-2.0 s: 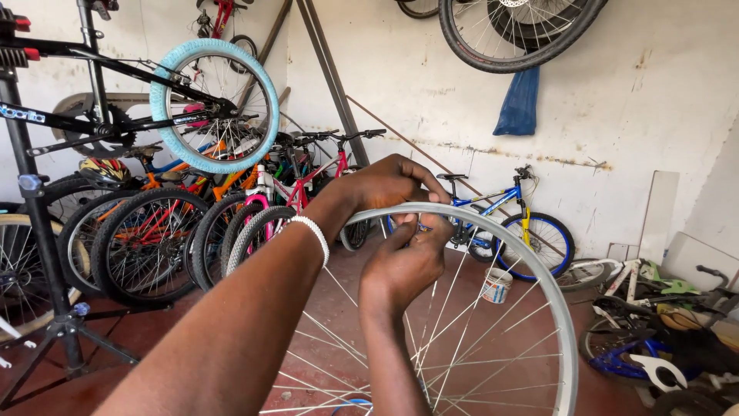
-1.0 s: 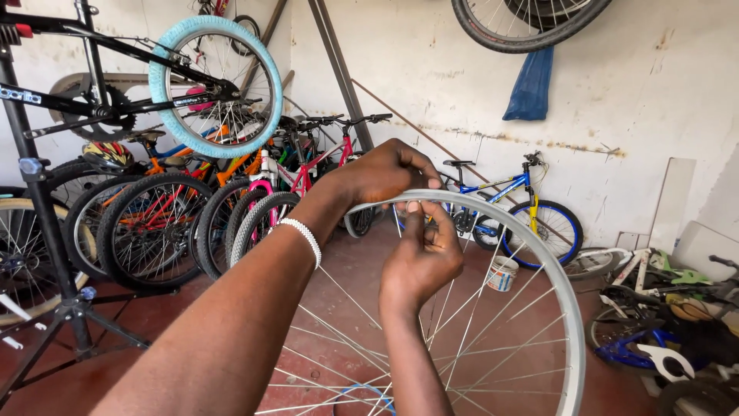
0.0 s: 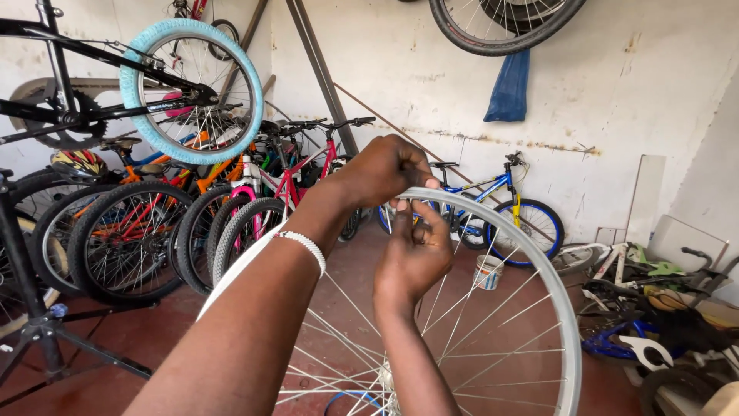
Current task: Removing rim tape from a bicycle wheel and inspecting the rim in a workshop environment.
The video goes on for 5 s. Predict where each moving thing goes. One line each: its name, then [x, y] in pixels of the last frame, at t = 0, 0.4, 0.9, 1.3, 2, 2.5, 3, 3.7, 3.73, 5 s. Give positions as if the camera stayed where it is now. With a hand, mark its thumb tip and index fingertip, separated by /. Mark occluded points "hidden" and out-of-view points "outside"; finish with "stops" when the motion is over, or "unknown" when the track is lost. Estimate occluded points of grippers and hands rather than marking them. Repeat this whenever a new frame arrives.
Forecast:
silver spoked bicycle wheel without tire: [390, 358] [369, 365] [382, 351] [381, 343] [385, 348] stops
left hand: [426, 183]/[429, 185] [436, 193]/[438, 194] [434, 191]/[428, 199] [449, 194]/[442, 202] [439, 190]/[447, 191] stops
right hand: [403, 206]/[408, 202] [419, 214]/[426, 207] [426, 215]/[419, 214] [418, 224]/[422, 213] [454, 218]/[451, 222] [445, 213]/[436, 209] [448, 209]/[446, 211] [443, 209]/[450, 210] [443, 209]/[450, 210] [443, 208]/[441, 210]

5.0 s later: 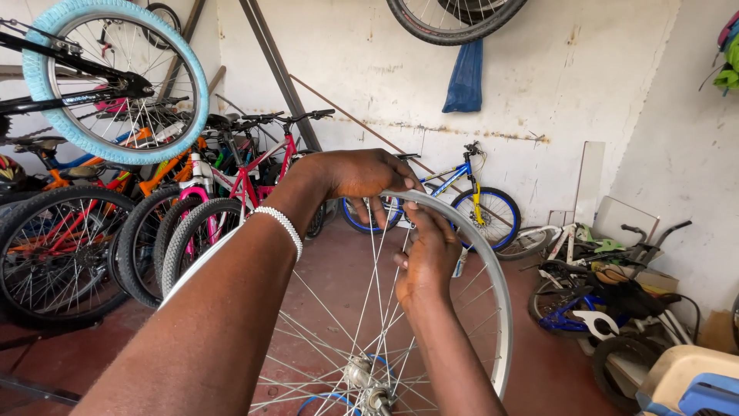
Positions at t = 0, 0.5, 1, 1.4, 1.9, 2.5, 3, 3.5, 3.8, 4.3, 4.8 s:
left hand: [406, 187]/[414, 186] [405, 186]/[411, 184] [402, 186]/[412, 183] [404, 184]/[411, 183] [406, 183]/[412, 180] [406, 184]/[414, 183] [403, 184]/[411, 184] [396, 184]/[402, 184] [393, 179]/[395, 179] [389, 186]/[378, 199] [382, 180]/[383, 197]
right hand: [413, 202]/[411, 203] [418, 205]/[406, 203] [413, 206]/[404, 204] [418, 205]/[409, 202] [413, 201]/[414, 208] [417, 204]/[419, 209] [418, 207]/[408, 202] [422, 210]/[402, 210] [363, 223]/[365, 230] [403, 191]/[403, 186] [395, 189]/[393, 186]

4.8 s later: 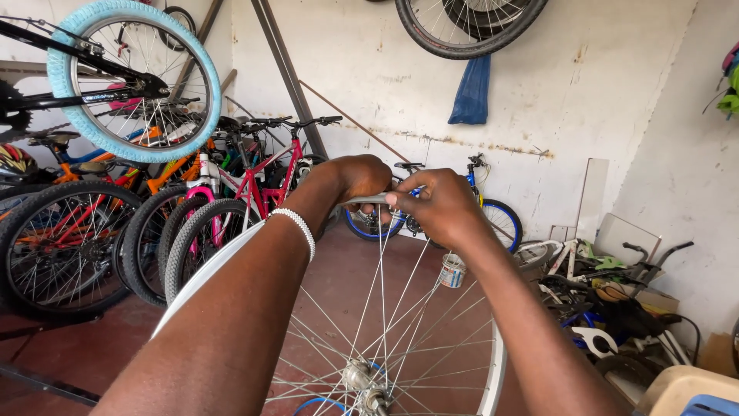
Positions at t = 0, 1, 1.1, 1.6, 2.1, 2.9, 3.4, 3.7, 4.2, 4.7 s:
silver spoked bicycle wheel without tire: [360, 362] [363, 367] [364, 366] [363, 371] [367, 366] [369, 367] [368, 365] [369, 370] [380, 364] [383, 365]
left hand: [391, 187]/[391, 203] [397, 163]/[399, 192] [403, 158]/[407, 197] [420, 179]/[406, 203] [420, 206]/[425, 214] [424, 195]/[428, 203] [443, 206]/[424, 217] [418, 228]/[410, 207] [329, 245]/[346, 238] [335, 180]/[361, 183]
right hand: [404, 197]/[401, 194] [402, 193]/[408, 183] [408, 187]/[413, 187] [438, 168]/[434, 183] [454, 176]/[448, 180] [436, 206]/[439, 208] [454, 190]/[459, 194] [489, 193]/[482, 197] [394, 181]/[423, 232] [402, 155]/[448, 202]

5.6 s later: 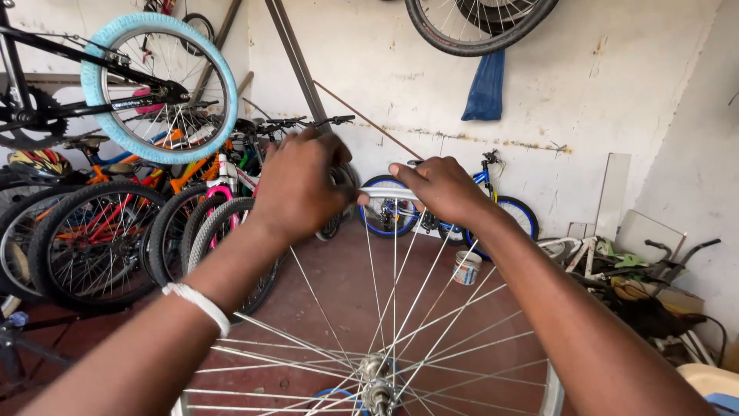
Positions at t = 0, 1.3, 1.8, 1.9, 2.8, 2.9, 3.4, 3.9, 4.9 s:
left hand: [360, 195]/[346, 177] [364, 208]/[373, 208] [367, 208]/[381, 207] [370, 208]/[379, 207] [371, 208]/[371, 211] [373, 205]/[368, 213] [369, 206]/[375, 211] [360, 207]/[373, 206] [365, 209]/[368, 207]
right hand: [398, 167]/[420, 215] [406, 172]/[421, 220] [409, 173]/[421, 219] stops

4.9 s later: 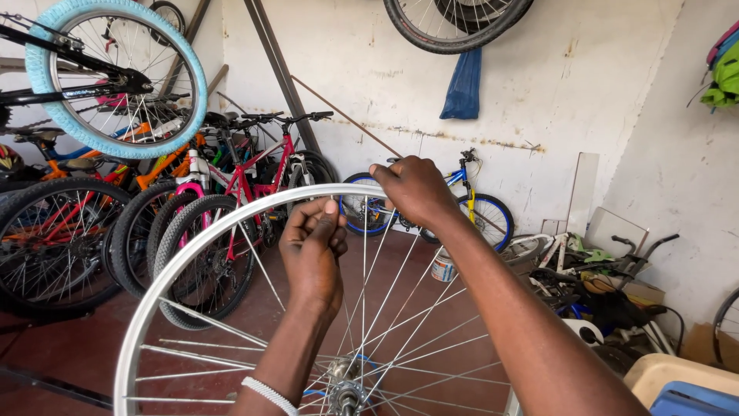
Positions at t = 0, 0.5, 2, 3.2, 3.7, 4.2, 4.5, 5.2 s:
left hand: [331, 204]/[334, 202] [309, 210]/[322, 201] [369, 210]/[373, 210] [363, 199]/[374, 202] [363, 200]/[373, 204] [376, 201]/[375, 205] [365, 201]/[375, 201] [359, 199]/[369, 203]

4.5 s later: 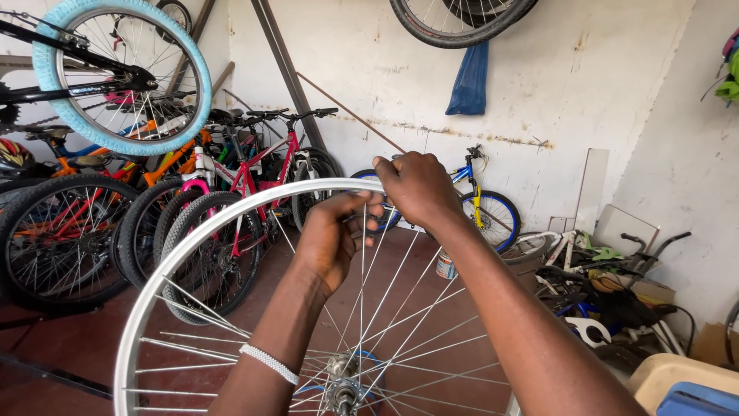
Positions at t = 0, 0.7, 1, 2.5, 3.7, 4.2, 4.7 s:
left hand: [367, 196]/[377, 196] [360, 194]/[370, 198] [371, 197]/[365, 199] [359, 194]/[370, 190] [342, 198]/[345, 196] [337, 200]/[344, 195] [340, 199]/[337, 202]
right hand: [381, 165]/[390, 204] [382, 163]/[390, 204] [381, 161]/[389, 204] [417, 163]/[427, 209] [401, 161]/[408, 206] stops

